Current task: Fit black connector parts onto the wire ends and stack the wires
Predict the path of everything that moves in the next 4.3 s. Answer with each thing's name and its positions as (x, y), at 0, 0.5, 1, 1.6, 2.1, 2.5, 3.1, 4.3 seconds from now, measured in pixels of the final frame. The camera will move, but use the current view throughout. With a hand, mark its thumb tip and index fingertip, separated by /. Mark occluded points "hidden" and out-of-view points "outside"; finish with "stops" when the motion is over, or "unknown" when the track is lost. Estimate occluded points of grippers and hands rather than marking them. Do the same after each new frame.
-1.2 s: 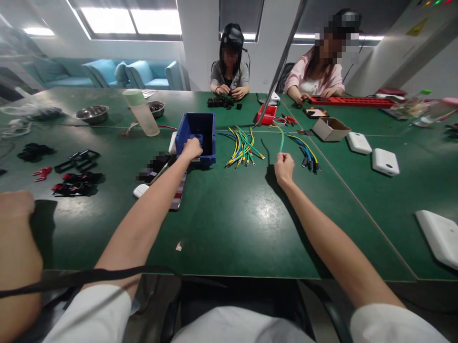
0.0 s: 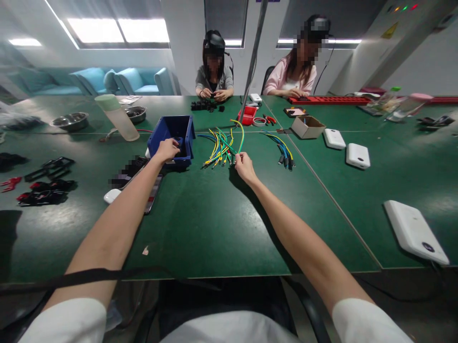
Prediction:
yellow-green wire: (243, 135) (239, 137) (241, 139) (239, 139) (235, 140) (238, 142) stops
black connector part: hidden hidden hidden (172, 149) (188, 163) (198, 170) (202, 174) (203, 177)
left hand: (178, 152)/(179, 147) (181, 152)/(182, 149) (181, 150)/(180, 149) (182, 145)/(178, 144) (194, 162)/(193, 161) (200, 167)/(199, 168) (208, 175)/(208, 175) (210, 179)/(209, 177)
right hand: (237, 154)/(236, 157) (227, 163)/(228, 164) (228, 162)/(228, 163) (226, 163)/(227, 164) (223, 164)/(224, 165) (222, 161)/(223, 165) (222, 164)/(224, 167) (219, 166)/(220, 166)

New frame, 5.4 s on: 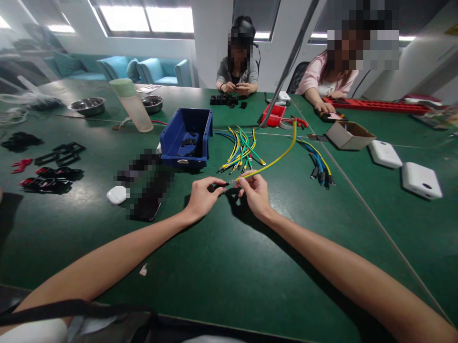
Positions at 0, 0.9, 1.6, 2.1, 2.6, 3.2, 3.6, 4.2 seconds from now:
yellow-green wire: (281, 156) (282, 158) (280, 158) (278, 159) (280, 159) (278, 159) (275, 162) (271, 163)
right hand: (240, 179)/(242, 177) (239, 180)/(240, 179) (237, 180)/(238, 180) (235, 182)/(236, 182) (234, 183)/(235, 182) (234, 184)/(233, 182) (232, 185)/(231, 184) (238, 178)/(238, 179)

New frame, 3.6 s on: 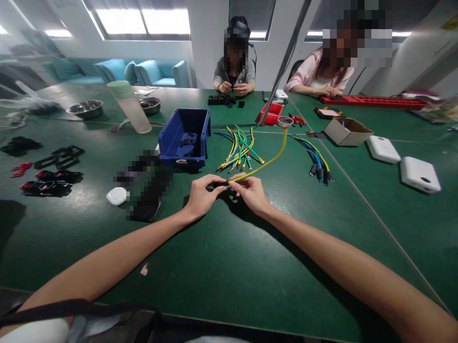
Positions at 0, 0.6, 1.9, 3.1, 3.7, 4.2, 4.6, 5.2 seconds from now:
left hand: (226, 187)/(226, 183) (224, 185)/(224, 182) (217, 185)/(227, 180) (222, 188)/(228, 180) stops
right hand: (230, 184)/(229, 183) (236, 176)/(237, 178) (240, 174)/(242, 176) (239, 175)/(241, 176) (238, 175)/(239, 177) (237, 177)/(238, 179) stops

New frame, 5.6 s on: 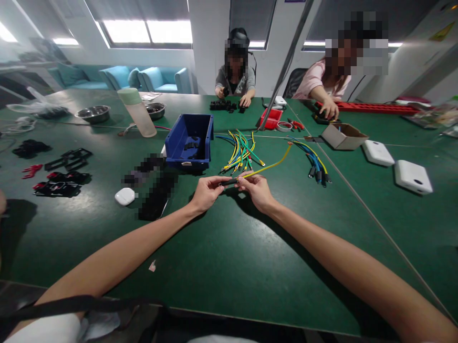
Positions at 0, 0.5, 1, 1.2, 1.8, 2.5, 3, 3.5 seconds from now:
yellow-green wire: (273, 165) (269, 161) (254, 151) (252, 148) (244, 139) (263, 131) (289, 127) (305, 127)
black connector part: (230, 182) (233, 182) (234, 187) (233, 188) (241, 188) (278, 167) (303, 163) (316, 162)
left hand: (228, 188)/(232, 180) (230, 186)/(233, 182) (233, 189)/(229, 187) (234, 189)/(228, 188) (235, 195)/(237, 195) (237, 198)/(240, 201) stops
right hand: (239, 179)/(239, 179) (240, 178)/(240, 174) (236, 179)/(240, 169) (234, 181)/(238, 167) (241, 181)/(243, 153) (275, 162)/(270, 140) (300, 157)/(297, 136) (315, 155)/(314, 137)

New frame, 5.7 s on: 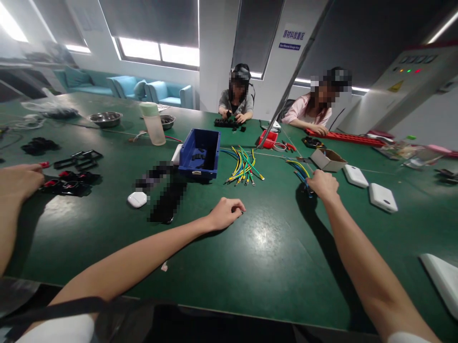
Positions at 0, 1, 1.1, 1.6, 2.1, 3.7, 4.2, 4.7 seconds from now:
left hand: (240, 211)/(245, 213) (240, 211)/(246, 215) (241, 211)/(247, 214) (245, 205)/(246, 208) (204, 167)/(206, 160) (210, 154)/(207, 154) (210, 155)/(208, 153) (211, 155)/(211, 155)
right hand: (307, 179)/(314, 178) (255, 170)/(261, 171) (255, 172)/(259, 174) (260, 171)/(261, 173) (261, 171)/(261, 173) (261, 166)/(260, 168) stops

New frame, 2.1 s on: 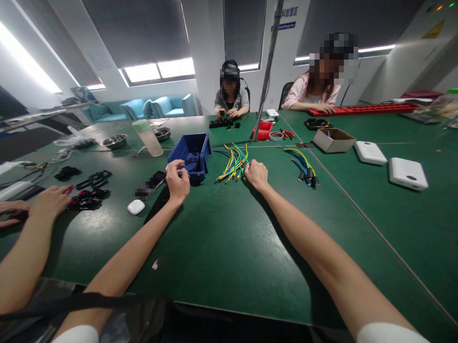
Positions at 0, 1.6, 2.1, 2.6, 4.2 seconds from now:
left hand: (184, 170)/(185, 163) (199, 157)/(198, 157) (199, 158)/(198, 156) (196, 158)/(198, 158) (226, 195)/(229, 193)

